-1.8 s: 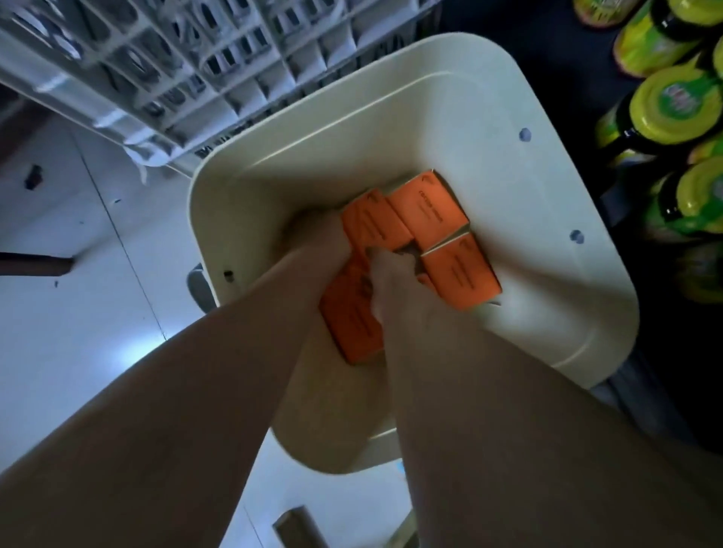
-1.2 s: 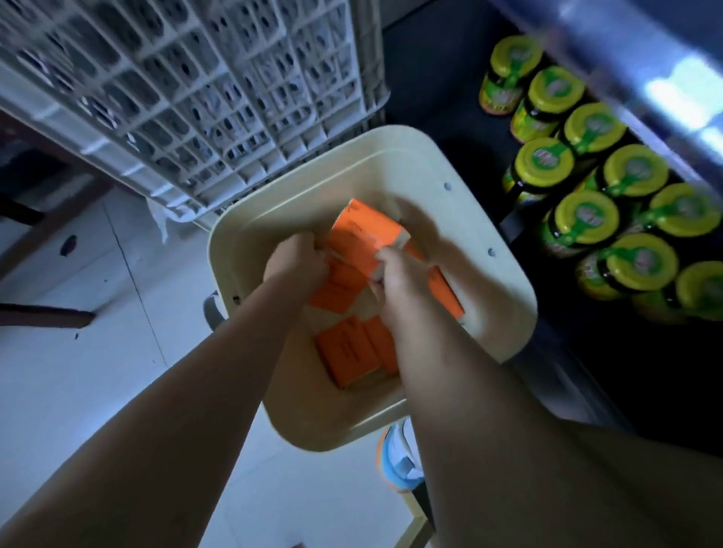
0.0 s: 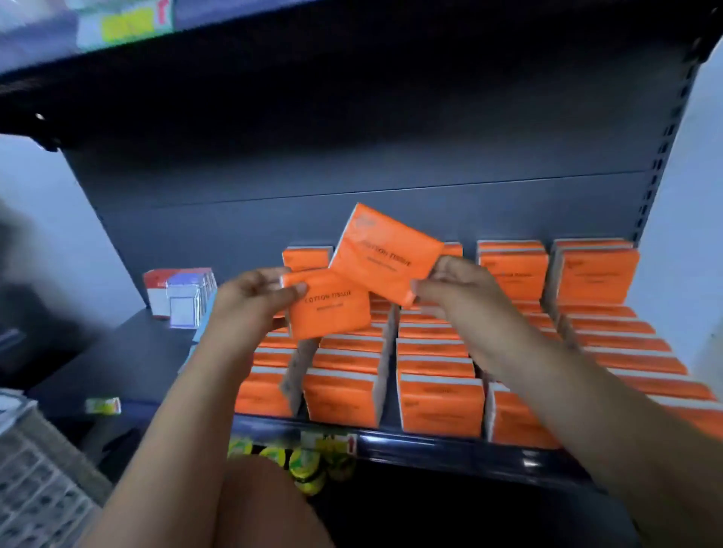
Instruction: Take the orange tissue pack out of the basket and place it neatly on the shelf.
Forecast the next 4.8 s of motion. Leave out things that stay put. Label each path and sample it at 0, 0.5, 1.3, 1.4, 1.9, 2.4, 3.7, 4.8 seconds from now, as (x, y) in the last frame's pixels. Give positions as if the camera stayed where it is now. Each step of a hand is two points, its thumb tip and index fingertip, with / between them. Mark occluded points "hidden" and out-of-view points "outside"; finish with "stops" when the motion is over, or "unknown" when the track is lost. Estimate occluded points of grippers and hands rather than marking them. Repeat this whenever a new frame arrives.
orange tissue pack: (385, 254) (400, 226) (427, 277) (429, 276) (435, 277) (421, 275) (428, 277) (428, 277)
orange tissue pack: (328, 303) (364, 257) (348, 264) (354, 265) (368, 275) stops
left hand: (301, 291)/(295, 278) (348, 250)/(337, 236) (337, 257)/(329, 244) (337, 263)/(331, 249) (357, 266)/(351, 250) (347, 268)/(341, 253) (104, 514)/(78, 510) unknown
right hand: (412, 289)/(405, 276) (428, 243)/(428, 220) (452, 274)/(441, 252) (454, 275)/(446, 253) (464, 271)/(462, 259) (418, 278)/(416, 262) (128, 464)/(151, 416) unknown

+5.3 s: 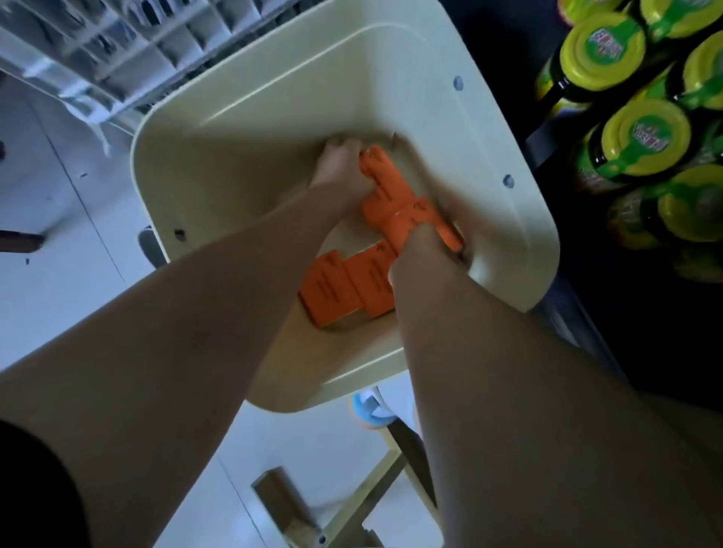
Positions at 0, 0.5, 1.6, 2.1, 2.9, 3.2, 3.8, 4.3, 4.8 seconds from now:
orange tissue pack: (384, 186) (349, 179) hidden hidden hidden hidden hidden hidden hidden
orange tissue pack: (423, 210) (421, 180) hidden hidden hidden hidden hidden hidden hidden
left hand: (365, 176)/(360, 162) (333, 183)/(324, 145) unknown

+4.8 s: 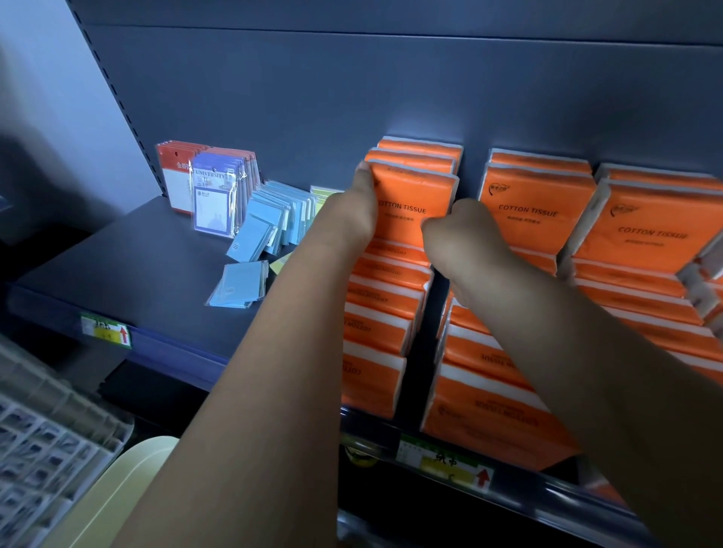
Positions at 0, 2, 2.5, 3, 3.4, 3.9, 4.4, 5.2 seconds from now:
orange tissue pack: hidden outside outside outside outside outside (567, 350) (558, 234)
left hand: (364, 158)/(357, 199) outside outside outside outside outside/(166, 521) (500, 312)/(476, 252) (513, 225)/(533, 188)
right hand: (437, 230)/(437, 225) outside outside outside (133, 540)/(160, 536) (277, 527)/(299, 460) outside outside

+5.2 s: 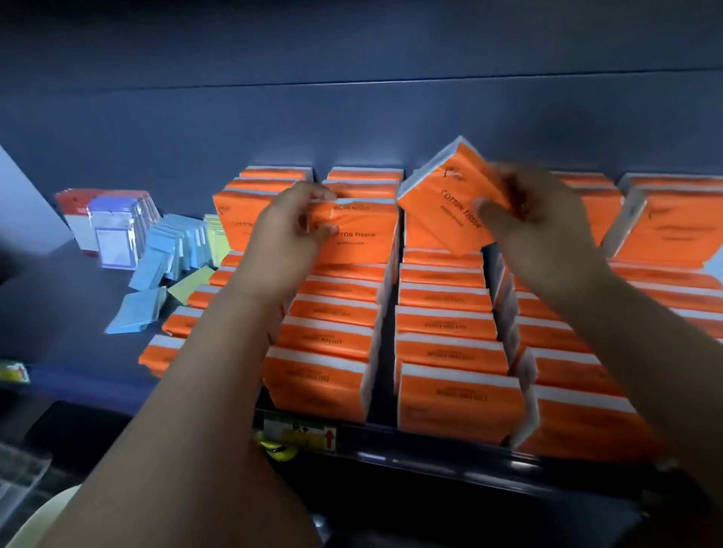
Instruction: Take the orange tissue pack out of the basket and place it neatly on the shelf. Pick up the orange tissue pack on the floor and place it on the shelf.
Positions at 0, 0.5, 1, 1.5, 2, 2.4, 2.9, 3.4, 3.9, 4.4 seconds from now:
orange tissue pack: (352, 232) (349, 228) (358, 228) (371, 229) (343, 226) stops
orange tissue pack: (454, 197) (453, 219) (453, 232) (447, 232) (469, 233) stops
left hand: (329, 228)/(332, 198) (315, 230)/(329, 201) (330, 240)/(341, 204) (354, 226)/(367, 196) (446, 209)/(431, 177) (706, 289)/(665, 246) unknown
right hand: (477, 198)/(478, 169) (477, 221)/(473, 192) (464, 228)/(458, 197) (457, 224)/(454, 197) (482, 236)/(491, 204) outside unknown

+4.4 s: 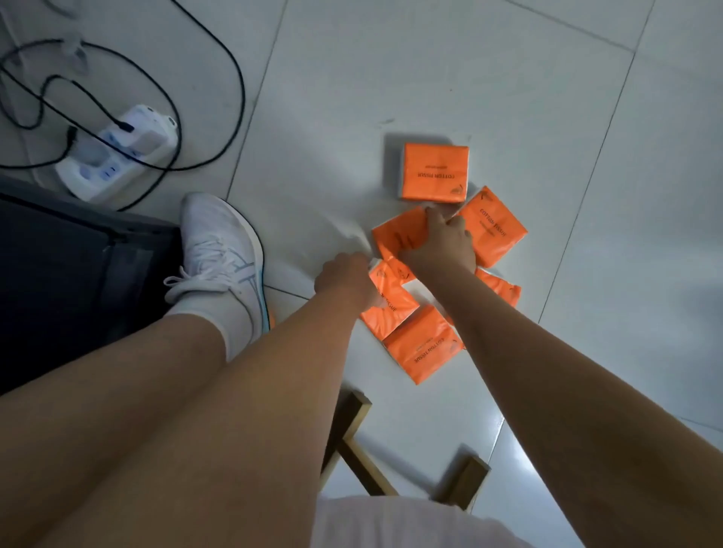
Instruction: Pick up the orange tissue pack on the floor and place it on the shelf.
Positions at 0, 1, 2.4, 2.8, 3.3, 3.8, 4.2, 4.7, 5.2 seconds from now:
orange tissue pack: (384, 303) (143, 102) hidden hidden hidden hidden hidden hidden hidden
orange tissue pack: (403, 240) outside hidden hidden hidden hidden hidden hidden hidden
left hand: (389, 307)/(361, 269) (95, 125)/(73, 87) unknown
right hand: (398, 247)/(427, 217) outside unknown

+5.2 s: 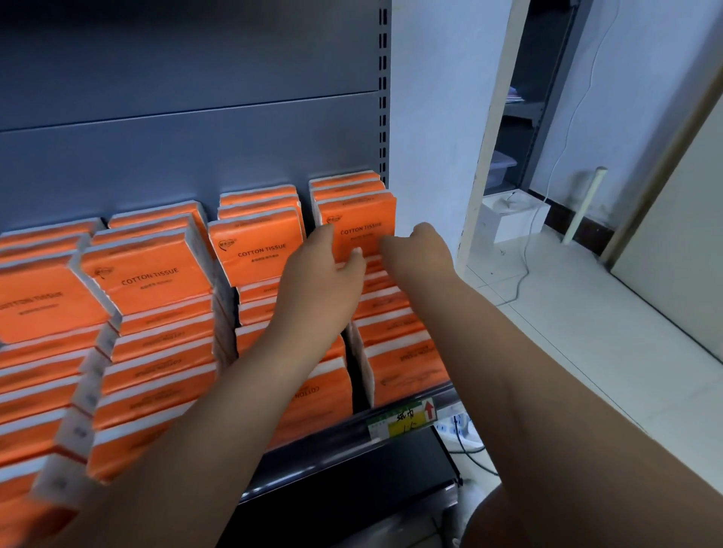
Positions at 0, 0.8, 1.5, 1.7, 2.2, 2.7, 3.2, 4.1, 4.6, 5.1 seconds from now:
orange tissue pack: hidden outside outside outside outside outside outside (286, 272) (229, 222) (233, 245)
orange tissue pack: hidden outside outside outside outside outside outside (385, 266) (365, 191) (368, 237)
left hand: (359, 245)/(351, 231) outside outside outside outside outside (706, 417)/(676, 388) (276, 279)/(278, 254) (217, 234)/(216, 212) (218, 250)/(219, 235)
right hand: (395, 243)/(400, 249) outside outside outside outside outside outside (425, 278)/(425, 233) (385, 197)/(383, 174) (375, 235)/(359, 201)

